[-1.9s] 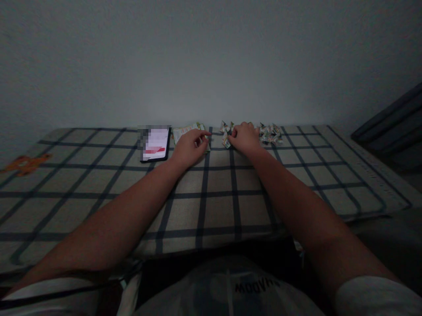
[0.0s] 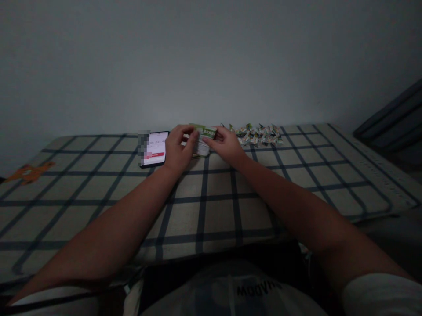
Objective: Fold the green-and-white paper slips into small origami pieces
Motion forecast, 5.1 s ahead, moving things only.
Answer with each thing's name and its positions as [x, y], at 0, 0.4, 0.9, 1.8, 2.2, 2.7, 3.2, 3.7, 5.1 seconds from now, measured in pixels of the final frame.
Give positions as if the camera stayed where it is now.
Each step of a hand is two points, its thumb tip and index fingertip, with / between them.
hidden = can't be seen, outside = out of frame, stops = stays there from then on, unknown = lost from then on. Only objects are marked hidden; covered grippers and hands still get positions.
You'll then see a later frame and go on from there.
green-and-white paper slip: [204, 139] [209, 136] [214, 142] [215, 142] [215, 143] [215, 142] [210, 141] [212, 142] [209, 129]
stack of green-and-white paper slips: [198, 144] [198, 139] [186, 135] stops
left hand: [196, 132]/[195, 129] [201, 134]/[201, 139] [211, 145]/[203, 154] [208, 142]/[205, 150] [208, 141]/[205, 150] [208, 141]/[207, 149] [203, 138]/[202, 145] [205, 139]/[203, 148] [206, 143]/[201, 151]
right hand: [202, 139]/[204, 133] [204, 132]/[208, 133] [209, 128]/[214, 133] [207, 131]/[216, 137] [207, 130]/[216, 137] [207, 130]/[217, 137] [210, 125]/[217, 136] [215, 123]/[219, 132] [212, 128]/[219, 136]

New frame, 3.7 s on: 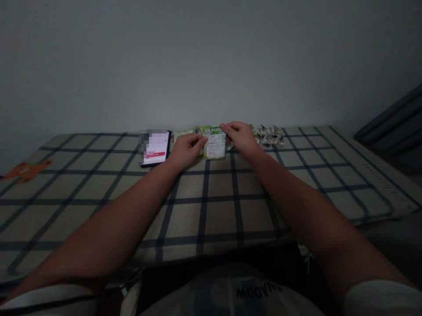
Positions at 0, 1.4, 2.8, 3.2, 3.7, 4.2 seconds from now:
green-and-white paper slip: [214, 142] [211, 130] [202, 126] [202, 127] [206, 134] [204, 131]
left hand: [207, 139]/[204, 148] [208, 143]/[203, 151] [202, 135]/[198, 149] [203, 134]/[203, 135] [206, 136]/[206, 135] [204, 139]/[207, 133]
right hand: [218, 123]/[221, 133] [215, 129]/[221, 137] [212, 136]/[213, 136] [213, 132]/[210, 129] [214, 132]/[212, 130] [212, 134]/[213, 137]

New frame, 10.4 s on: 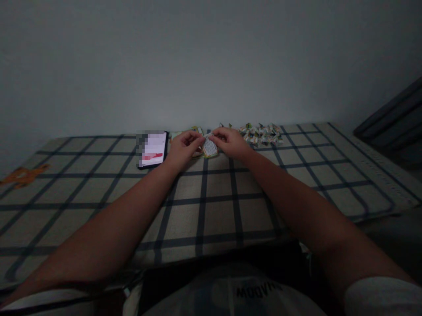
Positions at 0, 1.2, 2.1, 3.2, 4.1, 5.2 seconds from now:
green-and-white paper slip: [209, 147] [209, 150] [209, 150] [203, 143] [205, 135] [208, 141]

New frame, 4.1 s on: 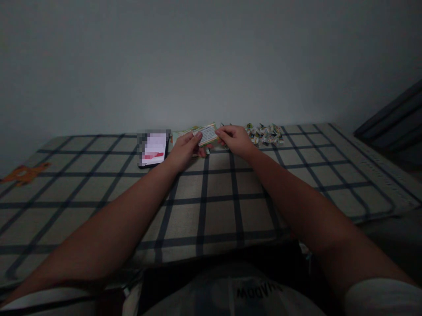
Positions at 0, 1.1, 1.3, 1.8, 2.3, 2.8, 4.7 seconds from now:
green-and-white paper slip: [206, 134] [209, 141] [208, 141] [209, 143] [210, 145] [210, 149] [212, 143]
left hand: [203, 132]/[206, 138] [207, 136]/[208, 144] [208, 136]/[207, 145] [208, 138]/[206, 148] [210, 141]/[207, 151] [210, 143]/[207, 154] [205, 138]/[203, 149]
right hand: [214, 132]/[215, 139] [212, 136]/[214, 140] [212, 136]/[210, 134] [213, 137]/[214, 139] [212, 139]/[213, 141] [212, 143]/[211, 143] [218, 132]/[221, 139]

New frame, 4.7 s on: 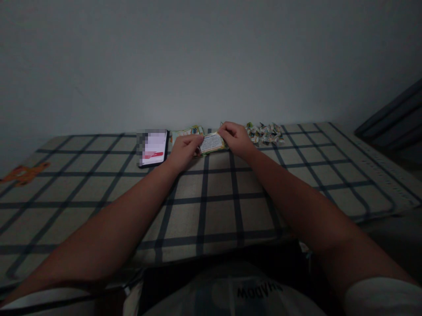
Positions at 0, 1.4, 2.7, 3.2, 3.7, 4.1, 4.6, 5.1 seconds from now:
left hand: [205, 137]/[203, 148] [205, 140]/[207, 137] [212, 142]/[209, 130] [209, 141]/[211, 133] [209, 136]/[208, 131] [208, 137]/[209, 135] stops
right hand: [218, 131]/[221, 138] [206, 149]/[207, 144] [213, 137]/[211, 140] [213, 134]/[212, 135] stops

